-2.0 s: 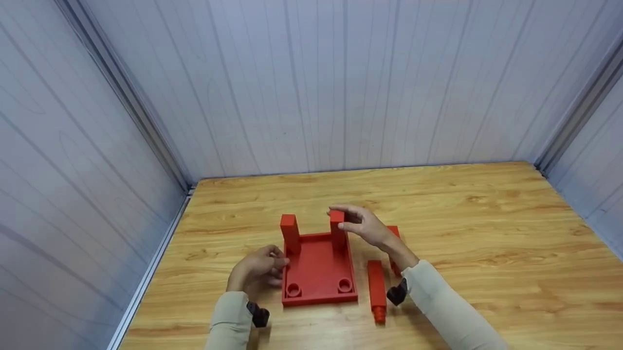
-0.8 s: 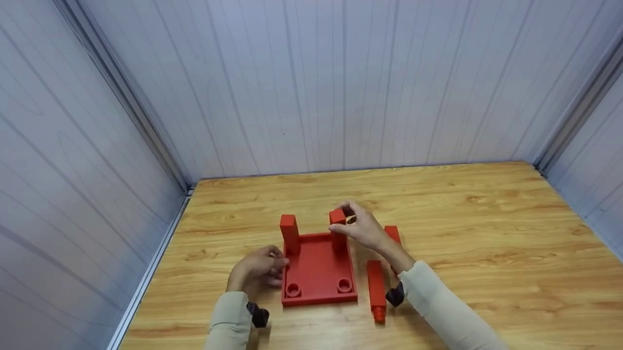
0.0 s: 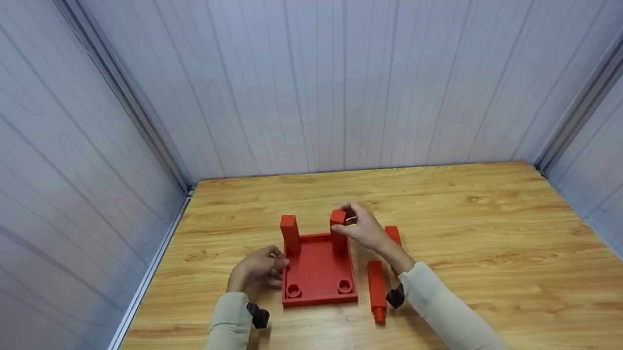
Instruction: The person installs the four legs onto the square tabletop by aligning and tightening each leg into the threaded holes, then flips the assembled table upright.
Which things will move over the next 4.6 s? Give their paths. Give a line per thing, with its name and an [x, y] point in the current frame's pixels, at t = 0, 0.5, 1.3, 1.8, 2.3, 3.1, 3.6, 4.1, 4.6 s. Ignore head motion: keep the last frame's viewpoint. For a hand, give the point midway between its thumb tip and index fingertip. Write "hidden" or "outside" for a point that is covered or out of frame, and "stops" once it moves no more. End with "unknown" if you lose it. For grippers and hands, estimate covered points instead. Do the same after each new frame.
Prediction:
right hand: [331, 217] [330, 214] [334, 216] [333, 215] [332, 216] [332, 216] [336, 212] [352, 210] [366, 213]

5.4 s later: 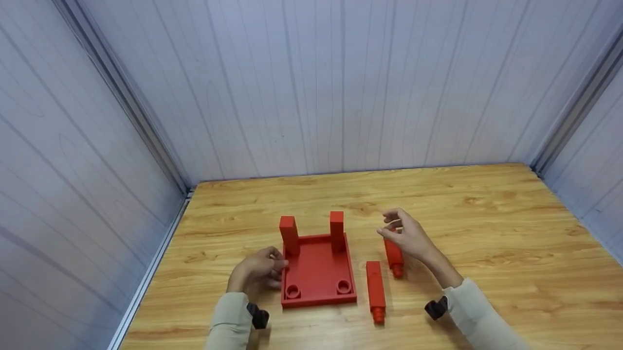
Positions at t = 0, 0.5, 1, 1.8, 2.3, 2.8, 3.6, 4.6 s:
red square table leg: [393, 252] [393, 252] [394, 251] [395, 251] [394, 245] [393, 239] [383, 233] [352, 240]
right hand: [376, 220] [384, 226] [388, 233] [390, 238] [394, 231] [393, 227] [383, 221] [353, 229]

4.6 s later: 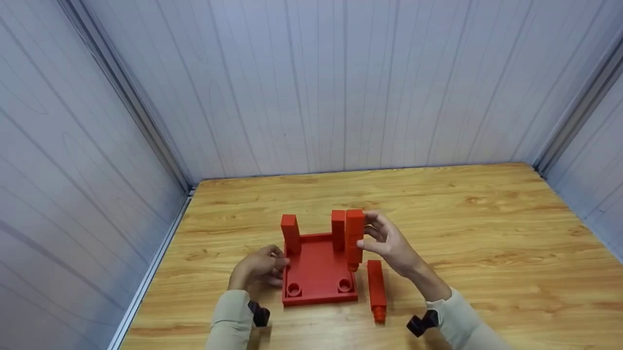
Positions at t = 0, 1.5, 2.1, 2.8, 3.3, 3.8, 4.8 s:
red square table leg: [354, 239] [304, 269] [297, 273] [291, 274] stops
right hand: [355, 228] [303, 262] [296, 264] [289, 266] [285, 272] [282, 270] [279, 263]

